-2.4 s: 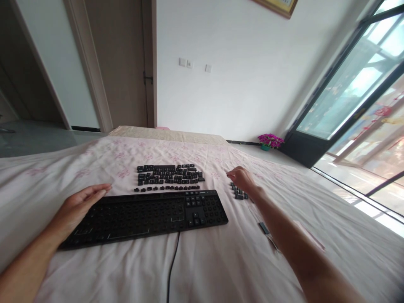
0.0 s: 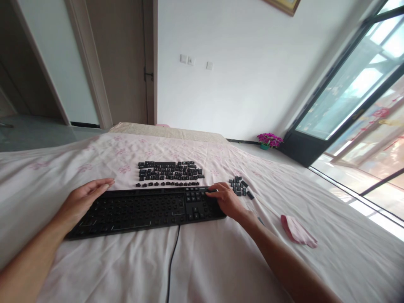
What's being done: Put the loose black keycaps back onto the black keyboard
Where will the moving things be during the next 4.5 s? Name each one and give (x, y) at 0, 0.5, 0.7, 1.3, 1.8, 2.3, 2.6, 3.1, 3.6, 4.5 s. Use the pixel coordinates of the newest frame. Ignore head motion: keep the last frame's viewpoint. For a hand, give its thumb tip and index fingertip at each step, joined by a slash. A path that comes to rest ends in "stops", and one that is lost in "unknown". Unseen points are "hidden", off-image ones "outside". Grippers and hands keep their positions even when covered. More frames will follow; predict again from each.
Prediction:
black keycap: hidden (238, 178) (237, 177) (236, 176) (219, 180) (210, 192) (211, 192) (211, 191) (210, 193) hidden
right hand: (221, 197)/(205, 195) (242, 176)/(239, 177) (240, 176)/(238, 177) (239, 176)/(235, 176) (220, 180)/(219, 179) (213, 191)/(210, 192) (213, 191)/(211, 193) (214, 192)/(211, 194) (219, 195)/(209, 195) (244, 176)/(241, 175)

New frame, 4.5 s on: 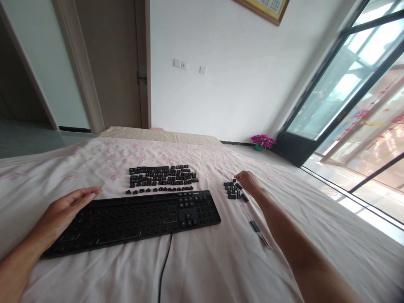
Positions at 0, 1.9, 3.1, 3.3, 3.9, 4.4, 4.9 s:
black keycap: (235, 179) (209, 197) hidden hidden hidden hidden hidden
black keycap: hidden hidden (226, 184) (226, 184) (224, 183) (222, 181) (200, 200)
right hand: (238, 178)/(235, 177) (211, 197)/(209, 197) (232, 181)/(229, 182) (231, 183)/(227, 183) (226, 182)/(225, 182) (222, 181)/(222, 182) (201, 201)/(199, 199)

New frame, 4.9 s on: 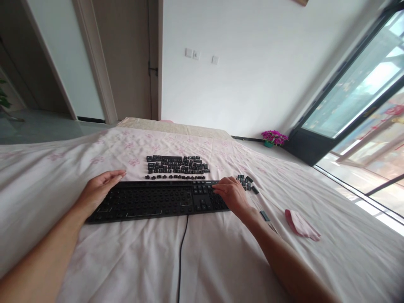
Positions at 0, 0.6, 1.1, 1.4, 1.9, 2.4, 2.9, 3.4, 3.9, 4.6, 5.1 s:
right hand: (214, 189)/(212, 187) (211, 191)/(208, 191) (216, 195)/(208, 189) (214, 197)/(208, 191) (221, 197)/(208, 189) (222, 196)/(210, 190) (219, 196)/(208, 193) (213, 192)/(209, 190) (217, 189)/(213, 187) (213, 191)/(209, 190) (212, 192)/(209, 192)

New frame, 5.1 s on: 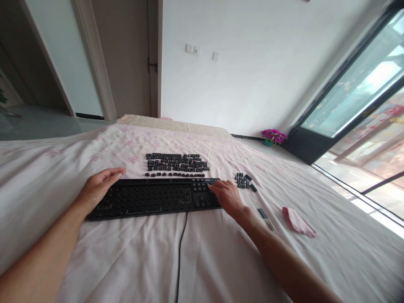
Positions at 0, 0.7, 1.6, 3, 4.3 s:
right hand: (212, 190)/(208, 189) (219, 195)/(208, 189) (225, 193)/(212, 184) (224, 178)/(216, 174) (239, 173)/(238, 173)

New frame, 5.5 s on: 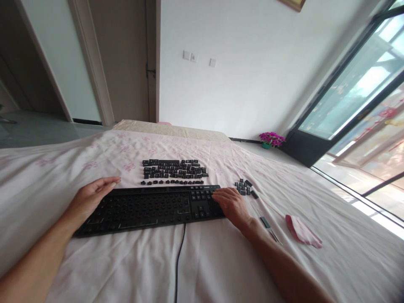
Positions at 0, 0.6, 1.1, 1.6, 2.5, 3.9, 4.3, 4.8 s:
black keycap: hidden hidden hidden hidden hidden (239, 178) (219, 195) (217, 195)
right hand: (216, 199)/(211, 198) (216, 199)/(211, 198) (216, 198)/(211, 200) (218, 197)/(211, 200) (228, 204)/(211, 199) (240, 178)/(238, 178) (221, 194)/(219, 194) (220, 196)/(217, 197)

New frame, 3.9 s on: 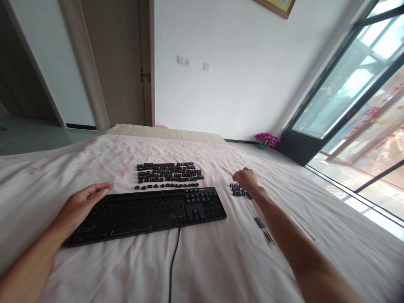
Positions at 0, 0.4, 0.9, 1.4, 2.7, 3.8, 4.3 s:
black keycap: (234, 179) (214, 196) (212, 197) (212, 198) (212, 199) hidden hidden
right hand: (234, 179)/(233, 179) (215, 196)/(213, 196) (214, 198)/(211, 199) (214, 199)/(212, 200) (227, 201)/(213, 199) unknown

